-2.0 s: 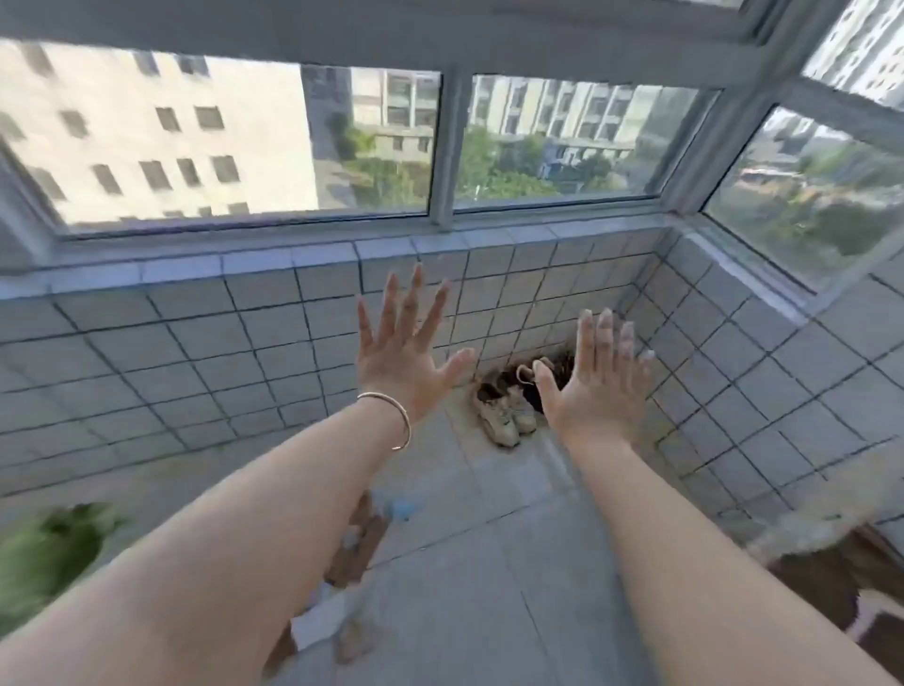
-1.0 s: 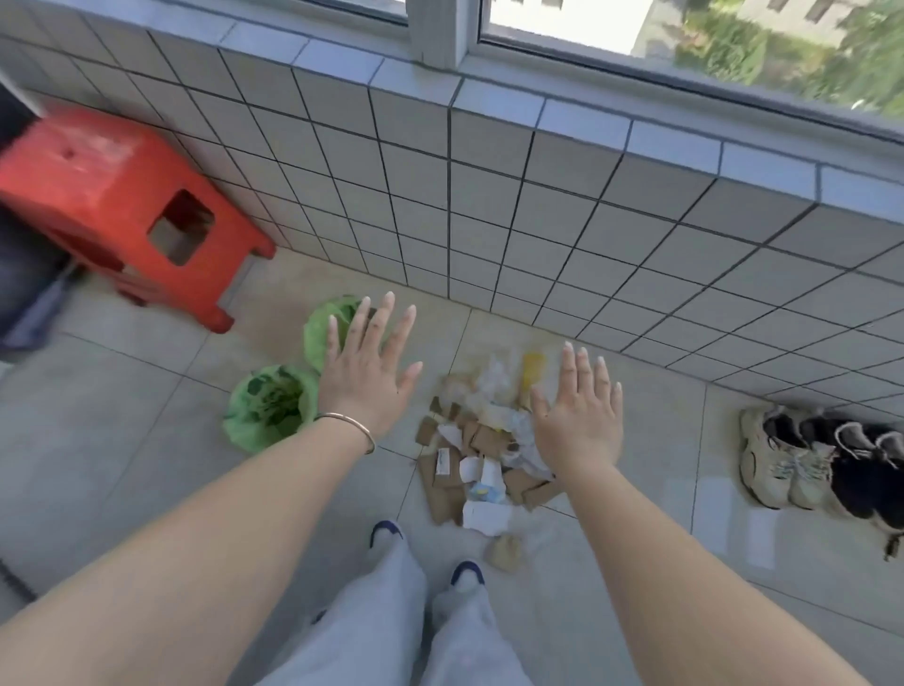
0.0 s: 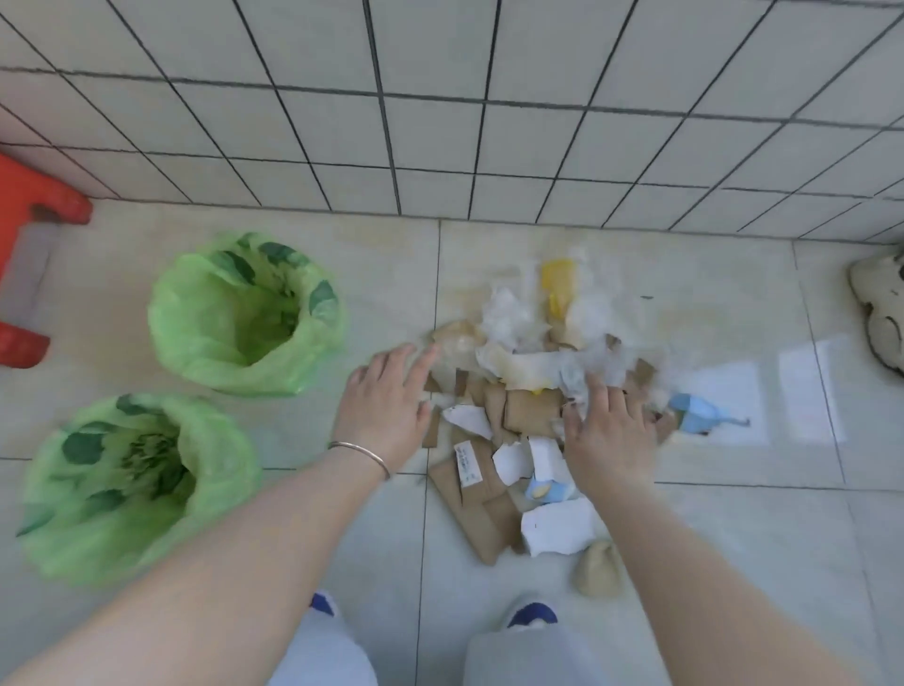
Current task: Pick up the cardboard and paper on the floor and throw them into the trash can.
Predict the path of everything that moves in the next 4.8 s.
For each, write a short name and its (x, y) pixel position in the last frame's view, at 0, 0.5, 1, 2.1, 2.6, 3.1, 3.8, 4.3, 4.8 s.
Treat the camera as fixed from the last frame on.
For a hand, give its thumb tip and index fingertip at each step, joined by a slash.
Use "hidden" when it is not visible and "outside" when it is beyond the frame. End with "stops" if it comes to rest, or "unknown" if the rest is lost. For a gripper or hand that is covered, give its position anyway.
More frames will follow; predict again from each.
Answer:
crumpled white paper: (468, 420) (468, 420) (469, 421) (494, 414) (483, 430) (348, 485) outside (146, 479) hidden
torn brown cardboard with printed sticker: (530, 412) (530, 412) (522, 404) (532, 403) (524, 404) (425, 413) (107, 484) (174, 468) (190, 492)
left hand: (422, 420)/(426, 360) (469, 406)/(470, 367) (446, 424)/(443, 395) (494, 415)/(492, 402) (457, 420)/(466, 403) (300, 465)/(305, 446) outside (118, 471)/(129, 444) (175, 477)/(173, 443)
right hand: (575, 405)/(595, 367) (560, 421)/(568, 407) (505, 420)/(521, 408) (523, 428)/(532, 395) (561, 425)/(552, 404) (455, 448)/(455, 434) (108, 478)/(121, 458) (156, 449)/(174, 442) (165, 451)/(181, 435)

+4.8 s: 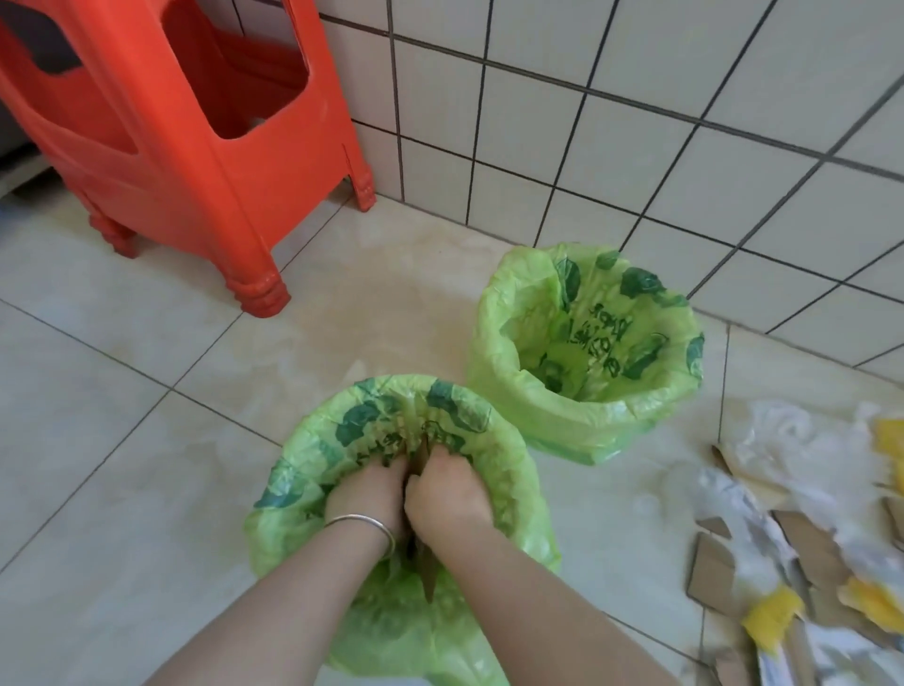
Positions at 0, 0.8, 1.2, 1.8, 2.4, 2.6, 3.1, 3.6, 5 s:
torn white card: outside outside outside outside outside outside (886, 676) outside (368, 473)
crumpled beige paper: outside outside outside outside outside outside outside outside (439, 509)
blue biscuit carton piece: outside outside outside outside outside outside outside outside (470, 609)
left hand: (403, 513)/(406, 465) outside outside outside outside outside outside outside (321, 523)/(337, 509)
right hand: (423, 472)/(434, 459) outside outside outside outside outside outside outside (417, 503)/(475, 483)

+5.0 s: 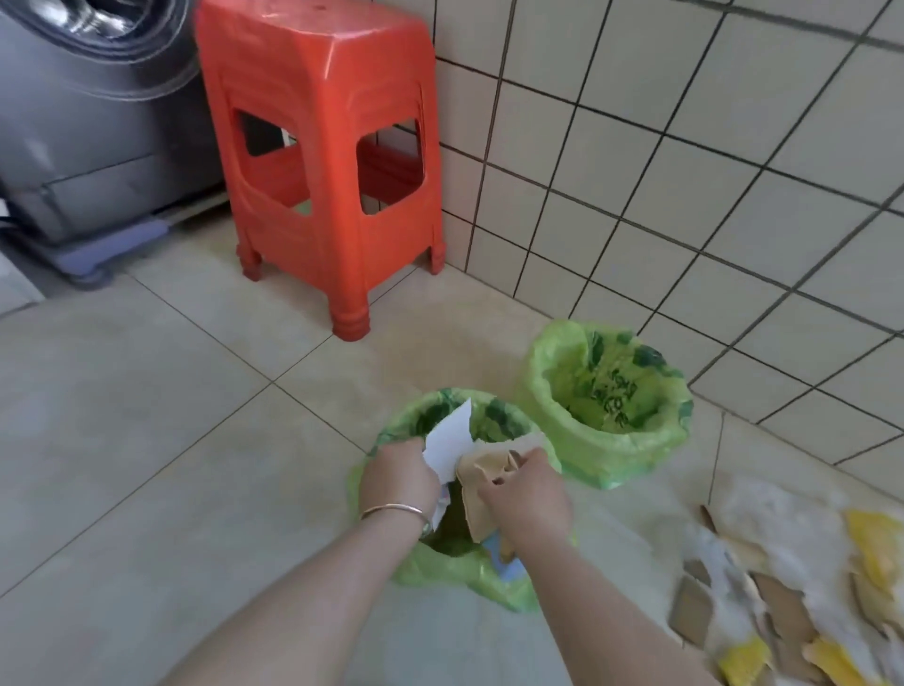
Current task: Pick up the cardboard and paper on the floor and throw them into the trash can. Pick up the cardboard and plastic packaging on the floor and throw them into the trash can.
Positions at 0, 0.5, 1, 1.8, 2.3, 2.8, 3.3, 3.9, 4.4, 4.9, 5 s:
blue biscuit carton piece: (501, 556) (482, 545) hidden hidden hidden hidden hidden hidden hidden hidden hidden
small cardboard flap: (691, 610) (691, 610) (691, 610) (691, 610) (691, 610) (691, 610) (691, 610) (692, 607) (696, 605) (720, 589) (717, 591)
yellow foam net sleeve: (744, 661) (744, 661) (744, 661) (744, 661) (744, 661) (744, 661) (746, 658) (746, 631) stops
left hand: (414, 469)/(422, 465) (437, 487)/(440, 485) (455, 502)/(451, 483) outside outside outside outside (699, 624)/(688, 622) (710, 616)/(687, 585) (724, 595)/(721, 590) (715, 597)/(714, 590)
right hand: (480, 466)/(517, 464) (464, 473)/(480, 456) (470, 478)/(478, 451) outside outside outside outside outside outside outside outside

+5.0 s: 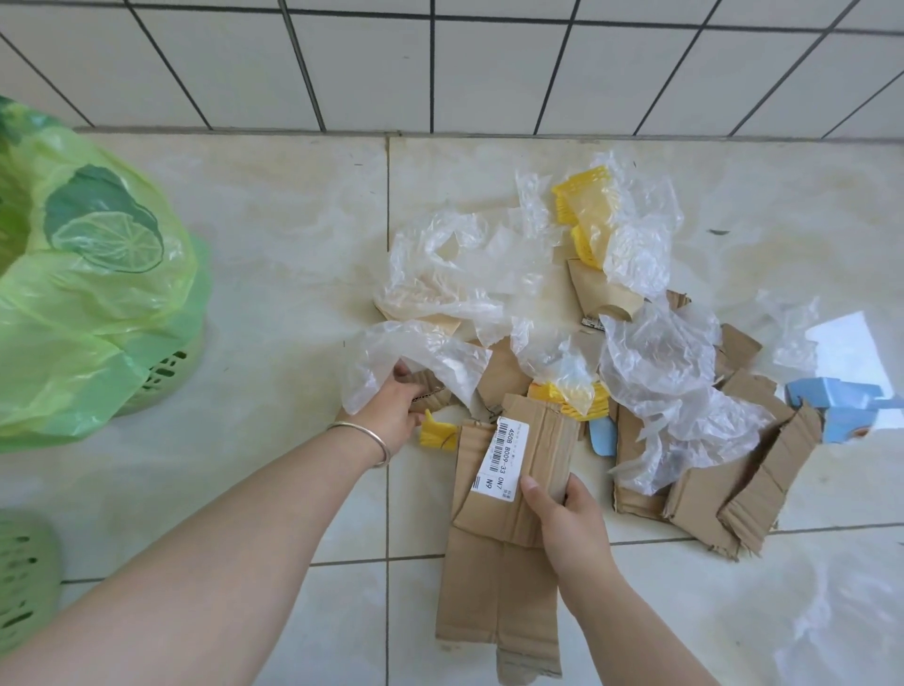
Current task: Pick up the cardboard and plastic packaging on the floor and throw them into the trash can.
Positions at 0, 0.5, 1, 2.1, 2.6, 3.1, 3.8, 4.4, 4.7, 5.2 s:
cardboard with barcode label: (506, 532) (461, 545) outside outside outside outside stops
small cardboard flap: (429, 395) (359, 440) outside outside hidden hidden hidden hidden hidden hidden
blue and orange carton scrap: hidden hidden hidden hidden hidden hidden hidden (554, 391) (556, 383) (513, 407)
torn brown cardboard panel: (500, 375) (500, 375) (500, 375) (500, 375) (500, 375) (500, 375) (500, 375) (500, 375) (500, 375) (488, 405)
yellow foam net sleeve: (439, 433) (439, 433) (439, 433) (439, 433) (439, 433) (439, 433) (439, 433) (439, 433) (477, 433) (434, 503)
left hand: (418, 411)/(426, 395) (366, 454)/(349, 372) unknown
right hand: (524, 475)/(531, 469) (482, 495)/(481, 473) outside outside outside unknown

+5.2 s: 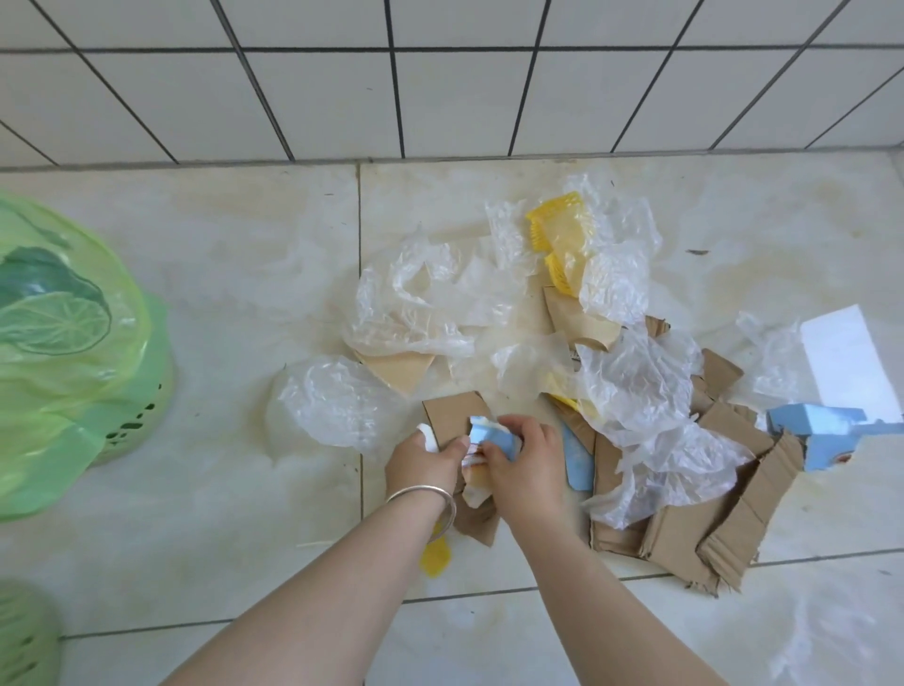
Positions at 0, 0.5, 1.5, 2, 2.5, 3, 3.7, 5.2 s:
blue and orange carton scrap: (487, 446) (464, 456) (564, 435) (568, 451) (437, 468) hidden outside hidden
torn brown cardboard panel: (460, 446) (448, 453) (542, 442) (546, 461) (409, 487) hidden outside hidden
folded tan paper: (398, 371) (398, 371) (417, 312) (425, 370) (290, 487) hidden hidden hidden
left hand: (461, 432)/(452, 452) (456, 439)/(452, 423) (411, 347)/(407, 285) (403, 374)/(407, 369) (314, 488)/(317, 491) unknown
right hand: (490, 442)/(498, 418) (463, 447)/(462, 444) (553, 430)/(565, 417) (558, 445)/(567, 432) (417, 475)/(425, 442) unknown

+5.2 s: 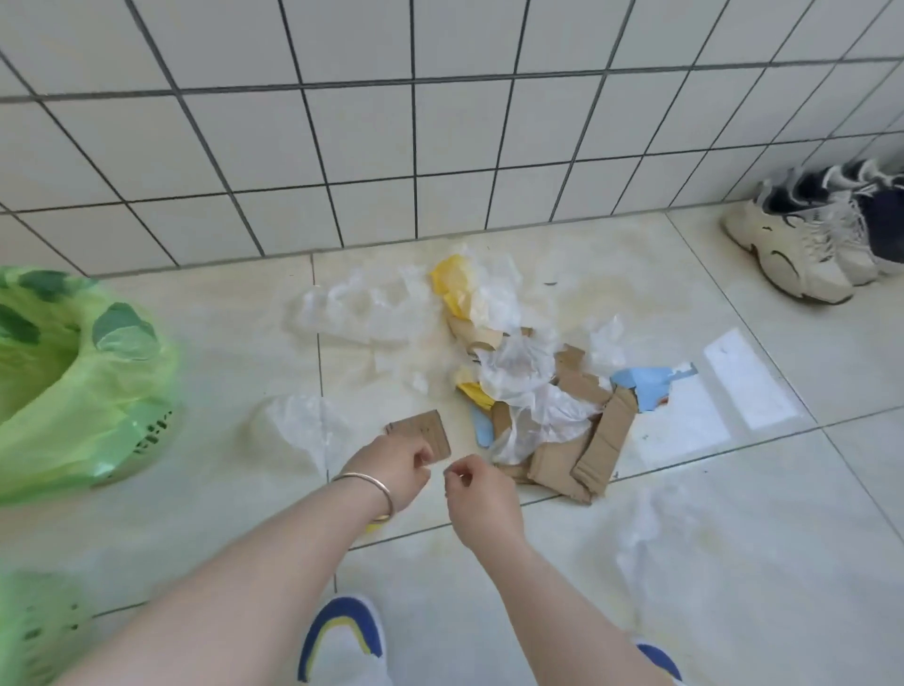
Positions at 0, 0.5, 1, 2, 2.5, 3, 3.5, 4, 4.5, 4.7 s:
small square cardboard: (421, 436) (431, 437) (468, 430) (491, 409) (476, 397) (467, 393) (460, 382) (469, 386) (482, 396) (477, 392)
long flat cardboard panel: (504, 438) (504, 438) (515, 444) (549, 401) (505, 424) (491, 420) (487, 407) (485, 408) (495, 417) (491, 414)
taped cardboard strip: (606, 440) (606, 440) (606, 440) (592, 345) (556, 355) (553, 349) (553, 337) (520, 388) (531, 399) (527, 393)
folded brown cardboard: (561, 464) (561, 464) (561, 464) (561, 464) (561, 464) (561, 464) (561, 464) (561, 464) (571, 426) (563, 426)
crumpled clear plastic wrap: (517, 365) (517, 365) (517, 365) (615, 383) (630, 308) stops
left hand: (425, 463)/(433, 455) (430, 454)/(420, 409) (469, 420)/(466, 422) (486, 399)/(492, 400) (509, 403)/(497, 401) (492, 401)/(487, 395) (486, 389)/(484, 385) (503, 397)/(492, 384) (513, 411)/(504, 397) (510, 403)/(498, 391)
right hand: (454, 470)/(444, 472) (479, 437)/(470, 422) (521, 431)/(533, 402) (551, 402)/(554, 394) (521, 407)/(520, 419) (537, 362)/(527, 377) (541, 373)/(541, 374) (546, 409)/(549, 418) (551, 414)/(623, 400) (567, 402)/(583, 406)

